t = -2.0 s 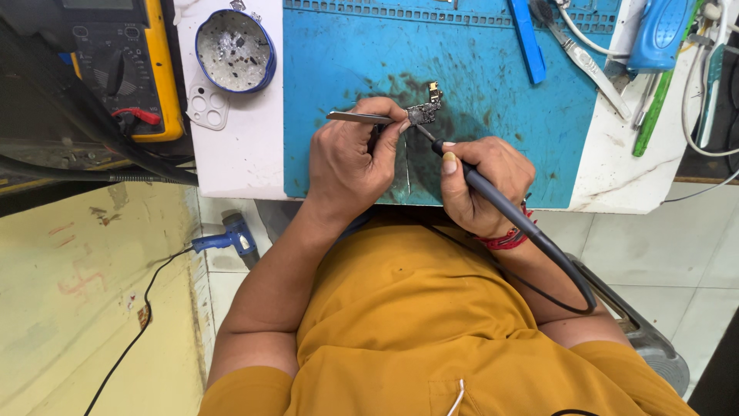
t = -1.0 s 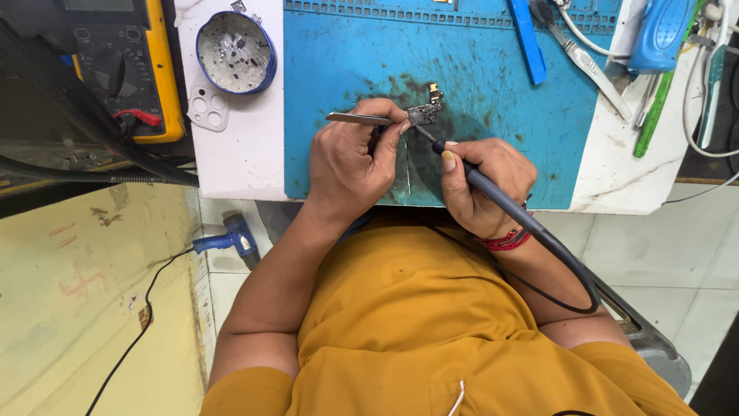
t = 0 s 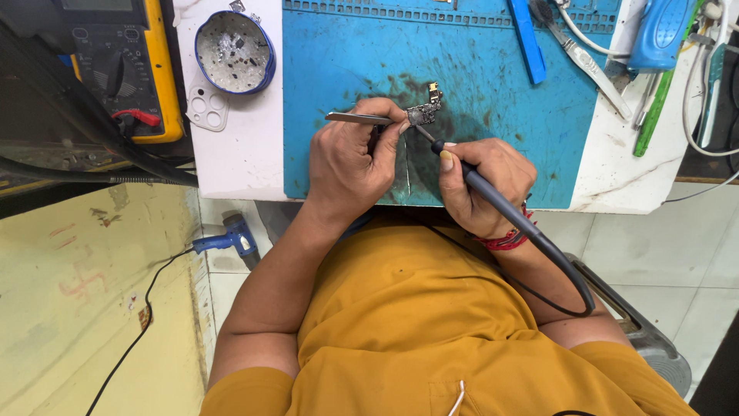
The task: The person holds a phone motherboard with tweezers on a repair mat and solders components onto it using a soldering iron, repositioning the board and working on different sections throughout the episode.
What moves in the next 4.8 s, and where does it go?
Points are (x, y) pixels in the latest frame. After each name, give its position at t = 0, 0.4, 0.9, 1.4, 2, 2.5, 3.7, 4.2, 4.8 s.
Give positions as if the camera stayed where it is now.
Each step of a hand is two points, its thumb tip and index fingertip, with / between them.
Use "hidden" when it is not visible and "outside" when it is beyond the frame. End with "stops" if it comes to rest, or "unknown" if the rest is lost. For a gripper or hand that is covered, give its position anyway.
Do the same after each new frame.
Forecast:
soldering iron with dark grey handle: (483, 187) (482, 187) (483, 188) (483, 188) (482, 188) (486, 188) (500, 165) stops
right hand: (445, 151)/(454, 152) (445, 151)/(454, 152) (445, 151)/(453, 153) (448, 151)/(455, 154) (445, 151)/(454, 152) (451, 149)/(457, 153) (465, 134)/(467, 140) (460, 134)/(464, 138) (458, 134)/(462, 139)

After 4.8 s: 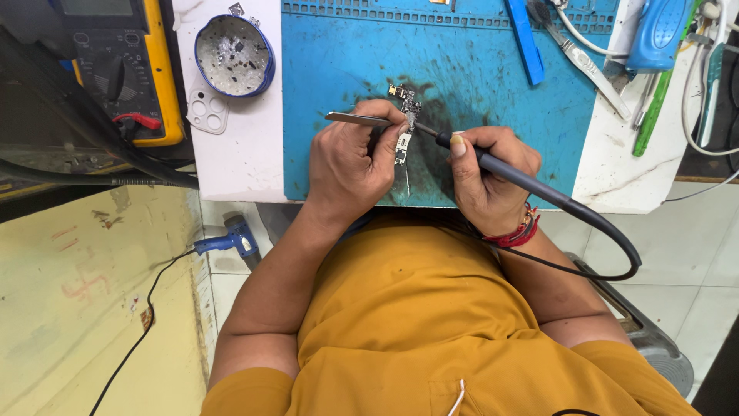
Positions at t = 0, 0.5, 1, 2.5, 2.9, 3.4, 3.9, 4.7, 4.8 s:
soldering iron with dark grey handle: (495, 166) (500, 165) (496, 166) (495, 166) (495, 166) (497, 165) (496, 166) (520, 128) (523, 116)
right hand: (457, 135)/(461, 140) (465, 134)/(468, 142) (458, 135)/(461, 141) (458, 135)/(461, 141) (458, 135)/(461, 142) (459, 135)/(463, 142) (459, 135)/(461, 141) (496, 109)/(485, 120) (494, 101)/(484, 115)

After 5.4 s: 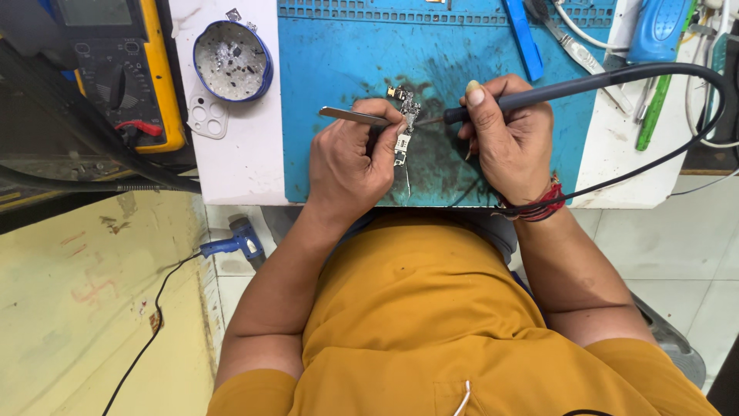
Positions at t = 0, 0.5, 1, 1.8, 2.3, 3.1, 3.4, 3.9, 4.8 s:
soldering iron with dark grey handle: (510, 102) (512, 97) (514, 93) (514, 95) (510, 96) (510, 99) (510, 100) (528, 118) (506, 136)
metal tweezers: (364, 119) (363, 118) (364, 118) (365, 119) (365, 119) (364, 119) (365, 119) (353, 117) (181, 109)
left hand: (399, 122)/(392, 118) (400, 121)/(392, 117) (401, 119)/(392, 118) (402, 120)/(393, 118) (401, 121)/(392, 119) (402, 122)/(394, 119) (401, 121)/(394, 118) (397, 119)/(389, 113) (233, 76)/(224, 70)
right hand: (474, 90)/(469, 107) (473, 84)/(469, 105) (479, 78)/(472, 103) (479, 80)/(473, 103) (472, 84)/(468, 105) (471, 87)/(470, 106) (470, 89)/(469, 107) (502, 93)/(497, 104) (468, 108)/(470, 105)

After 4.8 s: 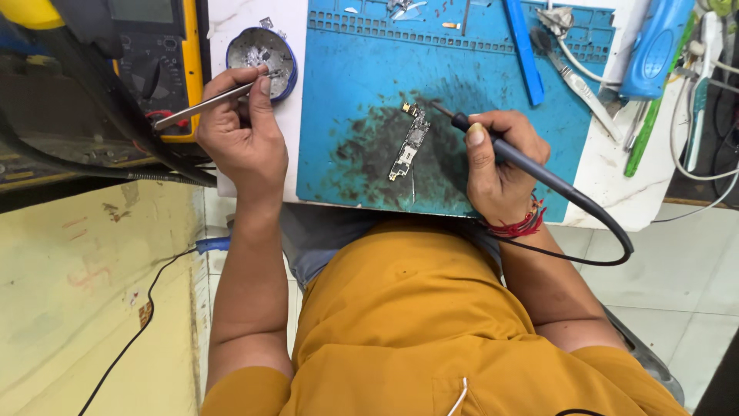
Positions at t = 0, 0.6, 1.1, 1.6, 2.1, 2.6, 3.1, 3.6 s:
soldering iron with dark grey handle: (508, 153) (506, 151) (512, 161) (507, 179) (498, 180) stops
metal tweezers: (210, 103) (211, 105) (348, 121) (373, 130) stops
left hand: (261, 77)/(254, 71) (262, 78)/(254, 74) (389, 129)/(384, 123) (408, 135)/(405, 129) stops
right hand: (475, 124)/(477, 122) (476, 124)/(482, 117) (480, 144)/(486, 130) (477, 156)/(481, 156) (466, 156)/(473, 159) stops

